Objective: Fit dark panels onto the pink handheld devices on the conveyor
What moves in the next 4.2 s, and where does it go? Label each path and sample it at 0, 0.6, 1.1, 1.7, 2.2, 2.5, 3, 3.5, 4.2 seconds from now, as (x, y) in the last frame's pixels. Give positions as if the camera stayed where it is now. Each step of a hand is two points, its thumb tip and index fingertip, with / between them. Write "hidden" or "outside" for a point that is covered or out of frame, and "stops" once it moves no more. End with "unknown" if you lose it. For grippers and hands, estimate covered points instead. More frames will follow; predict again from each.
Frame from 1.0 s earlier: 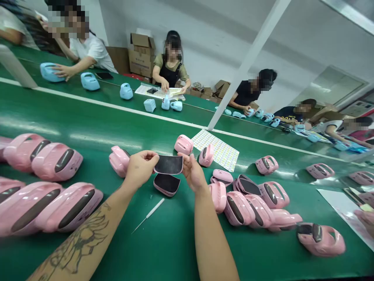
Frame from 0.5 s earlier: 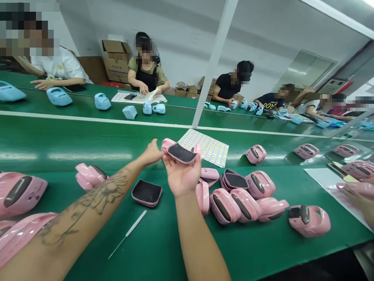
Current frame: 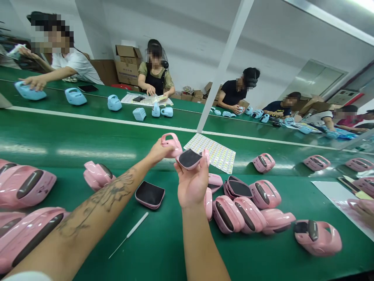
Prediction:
dark panel with pink rim: (189, 159) (153, 174) hidden hidden hidden hidden hidden hidden hidden
pink handheld device: (172, 145) (147, 170) (155, 172) (140, 181) (141, 184) stops
left hand: (176, 146)/(171, 140) (130, 170)/(140, 153) (151, 192)/(142, 154) (127, 173)/(141, 167) (128, 179)/(143, 169) (128, 178)/(144, 168) (126, 183)/(138, 169) (128, 187)/(136, 168) (129, 181)/(136, 165)
right hand: (205, 156)/(195, 154) (151, 167)/(150, 165) (158, 165)/(143, 168) (120, 213)/(139, 161) (126, 212)/(137, 163) (130, 209)/(137, 163) (118, 217)/(130, 165) (115, 220)/(126, 168) (112, 219)/(126, 167)

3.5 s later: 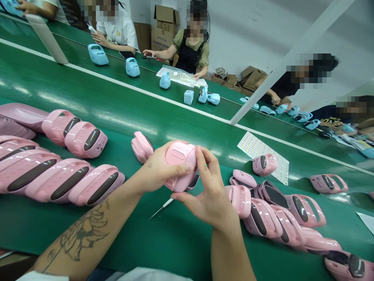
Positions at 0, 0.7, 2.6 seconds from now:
pink handheld device: (181, 165) (178, 162) (173, 161)
right hand: (172, 192)/(197, 147) (169, 190)/(193, 145) (190, 181)/(196, 148)

